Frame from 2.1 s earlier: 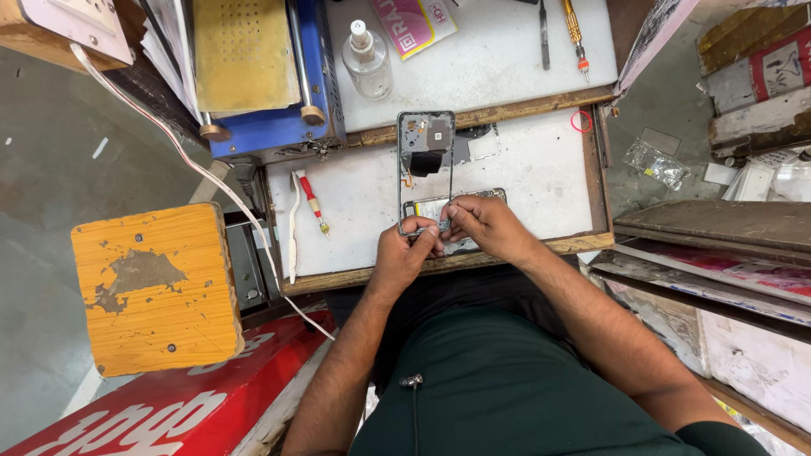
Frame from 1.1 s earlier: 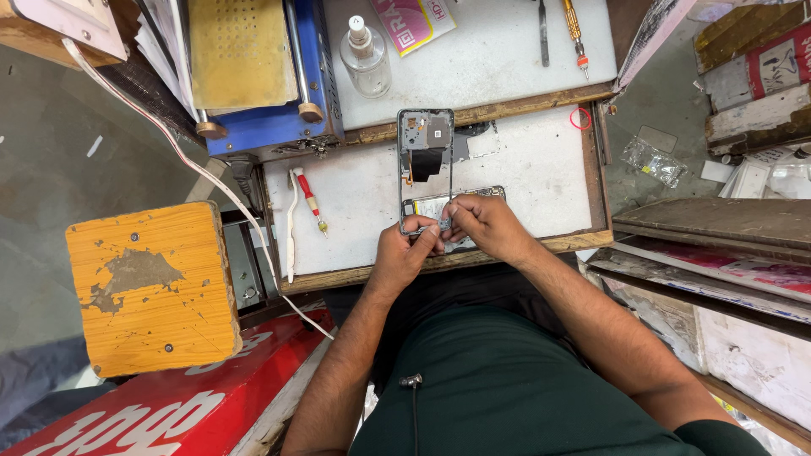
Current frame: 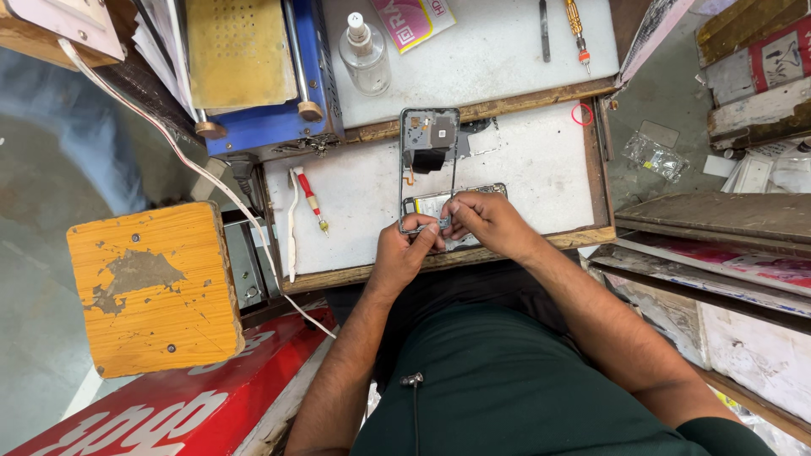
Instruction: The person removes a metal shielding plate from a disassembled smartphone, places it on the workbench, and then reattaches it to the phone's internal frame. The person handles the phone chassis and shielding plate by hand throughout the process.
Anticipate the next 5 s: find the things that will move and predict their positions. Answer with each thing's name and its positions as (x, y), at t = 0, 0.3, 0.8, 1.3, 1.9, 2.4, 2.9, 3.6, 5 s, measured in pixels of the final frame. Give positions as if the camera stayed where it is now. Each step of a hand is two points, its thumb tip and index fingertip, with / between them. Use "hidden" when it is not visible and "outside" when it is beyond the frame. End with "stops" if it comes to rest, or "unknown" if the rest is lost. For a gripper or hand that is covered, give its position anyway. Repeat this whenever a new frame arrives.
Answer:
right hand: (454, 208)/(445, 218) (452, 213)/(446, 221) (453, 219)/(446, 220) (457, 214)/(446, 194) (452, 203)/(444, 196) (456, 200)/(447, 198) (457, 204)/(449, 199) (450, 201)/(443, 204) (451, 219)/(443, 207)

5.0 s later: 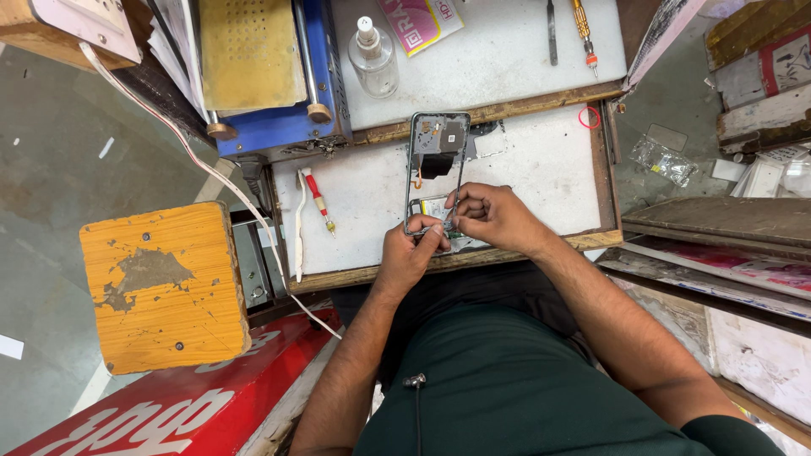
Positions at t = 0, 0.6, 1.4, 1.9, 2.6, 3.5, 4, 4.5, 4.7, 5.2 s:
left hand: (440, 227)/(446, 233) (440, 228)/(447, 232) (440, 229)/(447, 233) (440, 227)/(446, 231) (447, 232)/(441, 213) (447, 227)/(443, 208) stops
right hand: (457, 221)/(449, 209) (466, 200)/(449, 197) (458, 204)/(450, 196) (460, 187)/(446, 193) (453, 209)/(444, 183) (455, 210)/(444, 199) (455, 198)/(446, 202) stops

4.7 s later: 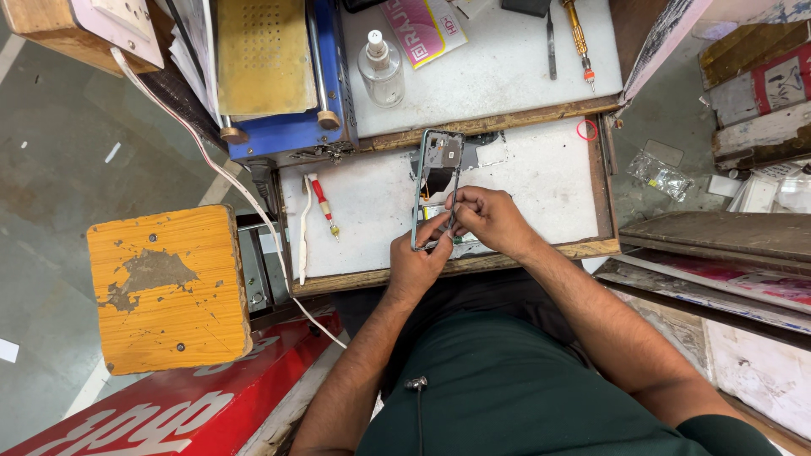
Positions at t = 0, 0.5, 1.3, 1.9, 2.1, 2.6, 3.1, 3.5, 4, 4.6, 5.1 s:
open rectangular phone frame with black patch: (436, 189) (436, 189) (428, 188) (429, 188) (428, 188) (433, 188) (436, 191) (434, 183) (262, 52) stops
left hand: (449, 234)/(448, 214) (450, 234)/(448, 214) (444, 235)/(446, 215) (444, 236)/(447, 216) (441, 234)/(443, 215) (443, 237)/(447, 218) (447, 239)/(451, 220) (431, 225)/(438, 215) (253, 112)/(244, 92) (380, 205)/(370, 163) (440, 257)/(439, 209)
right hand: (456, 207)/(449, 208) (456, 211)/(447, 209) (452, 207)/(443, 210) (452, 205)/(444, 213) (449, 218)/(440, 208) (453, 213)/(448, 204) (460, 205)/(453, 208) (461, 198)/(449, 188) (474, 218)/(461, 214) (530, 206)/(524, 195) (512, 216)/(511, 192)

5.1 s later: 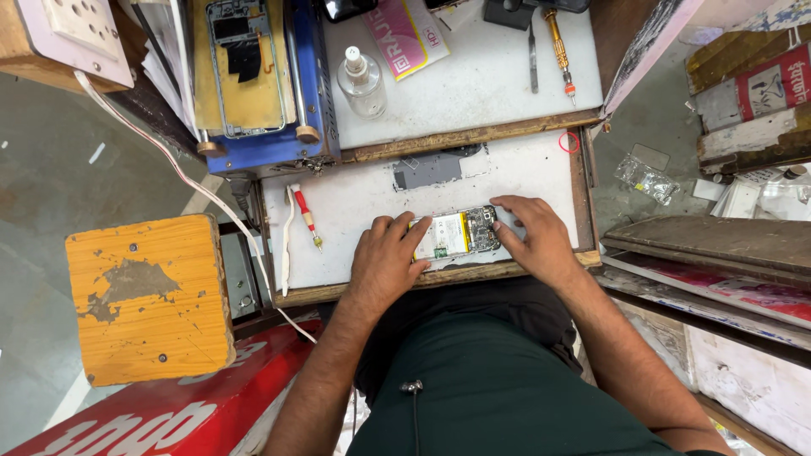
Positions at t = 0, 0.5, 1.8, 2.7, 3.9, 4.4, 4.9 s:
clear phone back plate with grey shielding sheet: (440, 168) (440, 168) (442, 172) (444, 178) (449, 190) (453, 190) (459, 181)
left hand: (427, 265)/(425, 217) (441, 207)/(446, 211) (419, 198)/(401, 170) (422, 209)/(413, 155) (416, 194)/(403, 163) (423, 177)/(425, 176) (431, 177)/(434, 171)
right hand: (497, 225)/(496, 201) (503, 222)/(497, 205) (479, 195)/(478, 188) (476, 199)/(479, 156) (482, 178)/(486, 137) (481, 192)/(490, 141) (474, 184)/(474, 163)

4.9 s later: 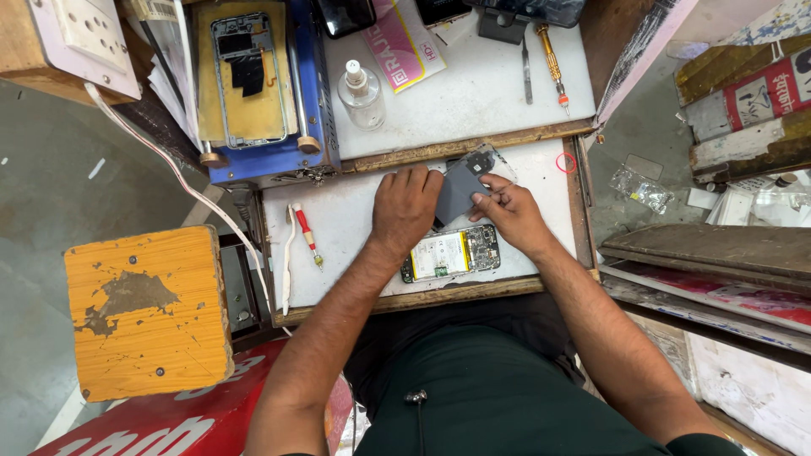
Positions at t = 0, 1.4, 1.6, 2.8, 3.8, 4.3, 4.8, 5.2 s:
clear phone back plate with grey shielding sheet: (457, 189) (403, 170) (403, 174) (430, 210) (401, 198) stops
left hand: (429, 187)/(433, 181) (427, 199)/(430, 195) (427, 204)/(434, 204) (436, 216)/(440, 194) (436, 215)/(441, 212) stops
right hand: (472, 193)/(471, 173) (456, 193)/(444, 188) (455, 195)/(446, 190) (450, 197)/(448, 194) (452, 209)/(447, 211) stops

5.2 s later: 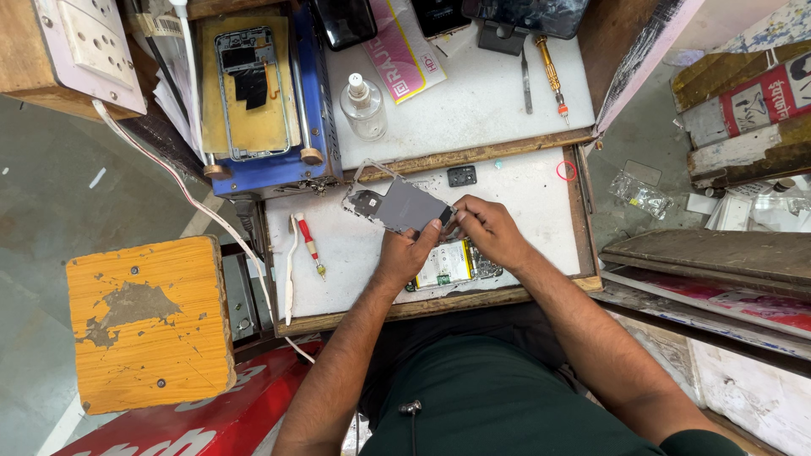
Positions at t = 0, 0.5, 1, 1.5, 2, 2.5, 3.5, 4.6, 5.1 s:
clear phone back plate with grey shielding sheet: (400, 203) (399, 205) (405, 205) (405, 205) (392, 201) (397, 196) (433, 191) stops
left hand: (438, 224)/(442, 219) (438, 223)/(443, 219) (442, 227)/(447, 225) (442, 228)/(445, 224) (431, 222)/(433, 216) (430, 226)/(434, 220) (424, 222)/(424, 218) stops
right hand: (458, 213)/(450, 221) (462, 209)/(451, 219) (462, 208)/(458, 226) (461, 209)/(459, 226) (491, 203)/(482, 200) (539, 210)/(538, 190) (446, 200)/(446, 199) (450, 203)/(448, 210) (449, 207)/(449, 212)

